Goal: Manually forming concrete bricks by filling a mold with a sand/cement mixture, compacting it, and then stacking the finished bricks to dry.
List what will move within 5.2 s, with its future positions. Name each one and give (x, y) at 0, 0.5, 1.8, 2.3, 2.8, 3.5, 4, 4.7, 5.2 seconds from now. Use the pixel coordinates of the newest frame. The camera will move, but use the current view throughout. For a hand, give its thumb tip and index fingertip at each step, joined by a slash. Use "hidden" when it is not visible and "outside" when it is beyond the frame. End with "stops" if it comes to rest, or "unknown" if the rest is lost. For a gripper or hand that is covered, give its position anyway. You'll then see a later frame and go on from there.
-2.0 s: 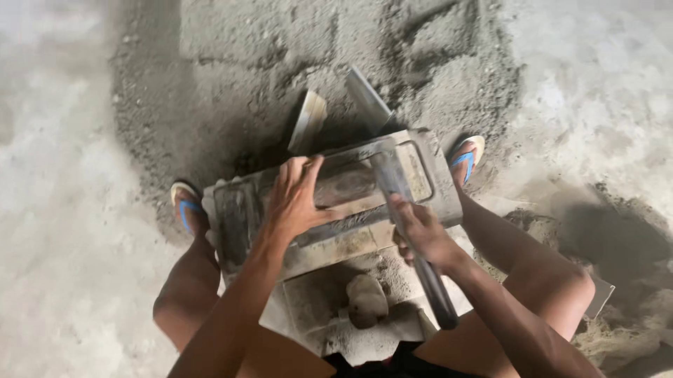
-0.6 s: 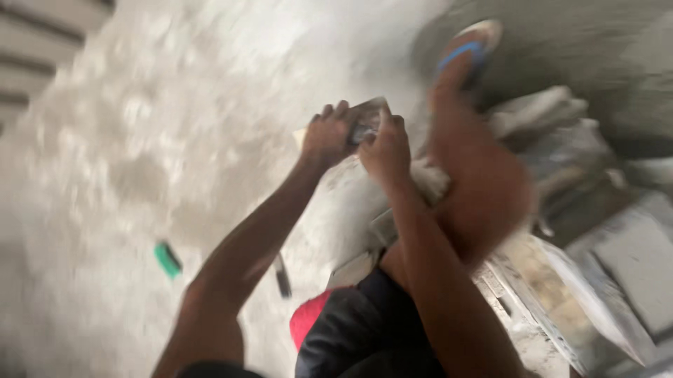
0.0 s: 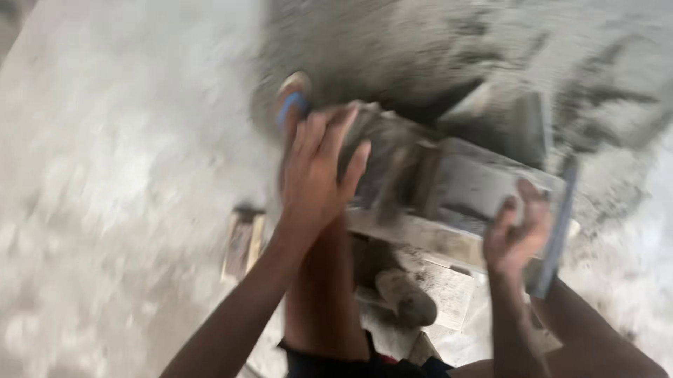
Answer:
flat metal scraper: hidden hidden (463, 362) outside outside outside (565, 222) (628, 229) (669, 200)
left hand: (363, 150)/(351, 112) (551, 227)/(530, 182) outside outside outside (496, 180)/(509, 154) (500, 176)/(508, 151) (517, 189)/(520, 162) (512, 186)/(511, 161)
right hand: (505, 200)/(508, 180) (561, 226)/(558, 195) (461, 349)/(455, 348) outside outside (625, 255)/(654, 248) (535, 216)/(574, 204) (599, 230)/(614, 236) (639, 221)/(645, 225)

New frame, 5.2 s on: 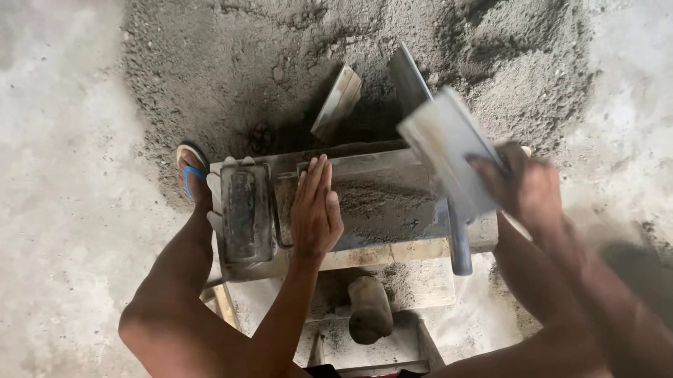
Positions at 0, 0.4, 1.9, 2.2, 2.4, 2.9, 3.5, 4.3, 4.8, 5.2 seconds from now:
flat metal scraper: (454, 152) (370, 191) (407, 166) (435, 212) (428, 204) (308, 202) outside (599, 333) stops
left hand: (332, 193)/(329, 165) (250, 223)/(254, 185) (328, 191)/(327, 163) (327, 191)/(323, 163) (332, 200)/(323, 172) (257, 190)/(275, 150) outside (527, 251)/(532, 239) (250, 211)/(213, 222) (267, 222)/(236, 208)
right hand: (477, 163)/(496, 157) (393, 200)/(410, 195) (437, 163)/(447, 148) (451, 240)/(460, 229) (448, 224)/(457, 199) (319, 222)/(323, 217) outside (561, 253)/(557, 253) (287, 245)/(281, 230) (476, 226)/(483, 220)

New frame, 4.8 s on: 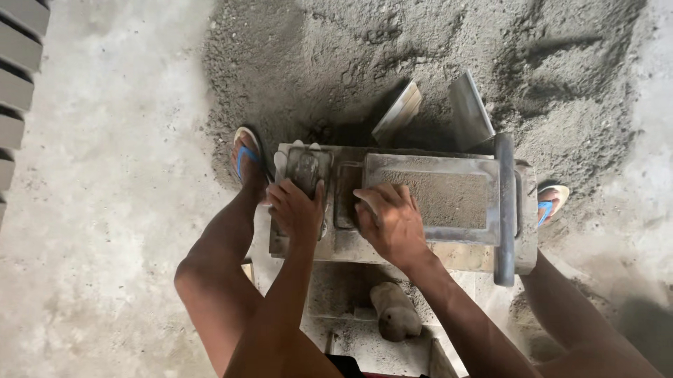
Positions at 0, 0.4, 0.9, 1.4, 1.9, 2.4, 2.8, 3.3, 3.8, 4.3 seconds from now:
metal pipe: (505, 208) (505, 208) (497, 209) (497, 242) (539, 195) (463, 253) (466, 254) (476, 246) (541, 249) (521, 214)
dark metal press lid with handle: (305, 189) (331, 182) (427, 196) (423, 195) (429, 199) (421, 202) (424, 196) (422, 202) (427, 205) (427, 205)
left hand: (321, 180)/(284, 185) (347, 186)/(322, 169) (444, 217)/(438, 187) (448, 218)/(439, 184) (443, 231)/(425, 173) (419, 233)/(409, 174) (417, 234)/(408, 177) (415, 235)/(405, 177) (376, 167)/(347, 147) (350, 172)/(337, 179)
right hand: (362, 208)/(358, 195) (531, 228)/(535, 227) (523, 224)/(511, 224) (516, 253)/(521, 238) (520, 229)/(517, 218) (451, 221)/(441, 221) (447, 219)/(443, 253) (472, 224)/(460, 239) (538, 225)/(516, 233) (527, 206)/(533, 195)

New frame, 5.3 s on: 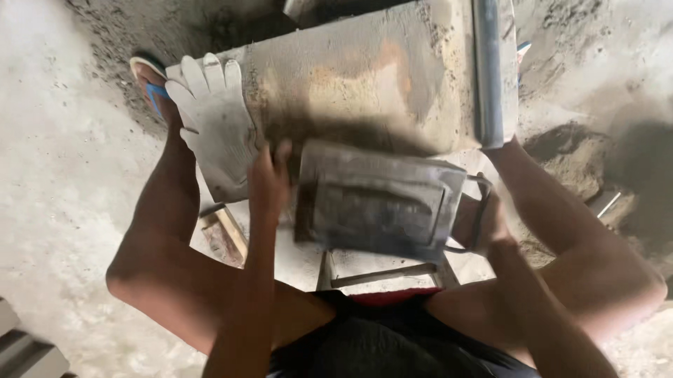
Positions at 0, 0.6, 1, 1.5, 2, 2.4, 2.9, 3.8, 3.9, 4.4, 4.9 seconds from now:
dark metal press lid with handle: (376, 212) (385, 254) (385, 254) (385, 254) (385, 254) (385, 254) (391, 247) (229, 141) (220, 137) stops
left hand: (287, 140)/(277, 147) (306, 205)/(310, 218) (292, 211)/(299, 217) (206, 69)/(179, 36) (307, 145)/(299, 110) outside (410, 271)/(398, 229) (247, 141)/(211, 142) (233, 128)/(200, 134) (276, 202)/(289, 188) (301, 214)/(336, 221)
right hand: (471, 167)/(435, 177) (451, 198)/(453, 206) (444, 177)/(434, 182) (288, 178)/(253, 157) (424, 123)/(428, 80) (484, 131)/(498, 90) (431, 256)/(416, 232) (241, 151)/(239, 124) (236, 146)/(229, 121) (451, 176)/(454, 163) (436, 193)/(427, 188)

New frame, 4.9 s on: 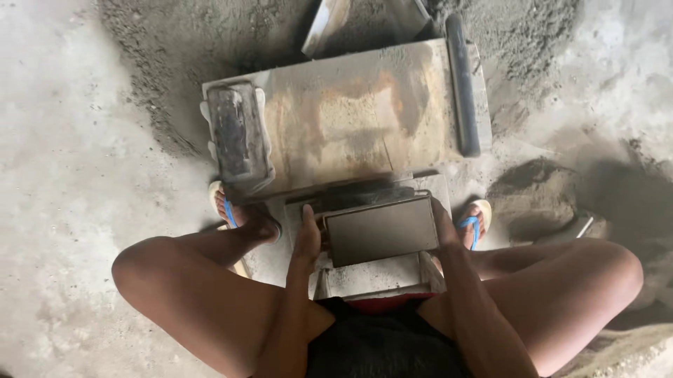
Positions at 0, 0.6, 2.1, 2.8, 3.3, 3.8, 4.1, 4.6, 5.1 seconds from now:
concrete brick: (381, 230) (329, 128) hidden outside outside outside outside outside hidden
dark rectangular base plate: hidden hidden hidden outside (24, 350) (45, 333) (29, 347) outside outside
left hand: (304, 202)/(335, 215) (180, 123)/(245, 132) unknown
right hand: (425, 194)/(418, 195) (387, 66)/(375, 78) unknown

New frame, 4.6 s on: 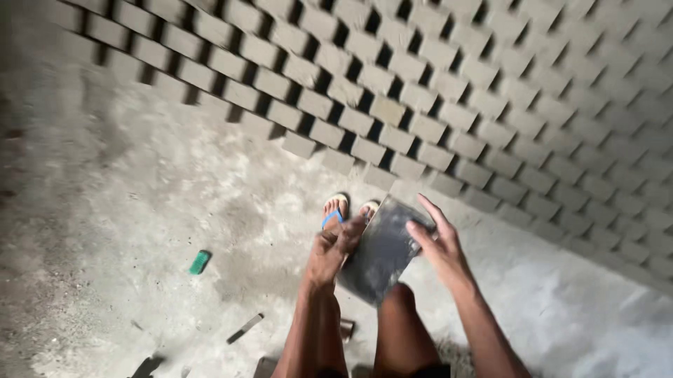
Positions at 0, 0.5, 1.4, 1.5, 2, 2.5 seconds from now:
dark rectangular base plate: (385, 250) (323, 369) outside outside outside outside
left hand: (348, 228)/(360, 222) outside outside outside outside outside
right hand: (414, 215)/(418, 198) (351, 363)/(350, 307) outside outside outside outside

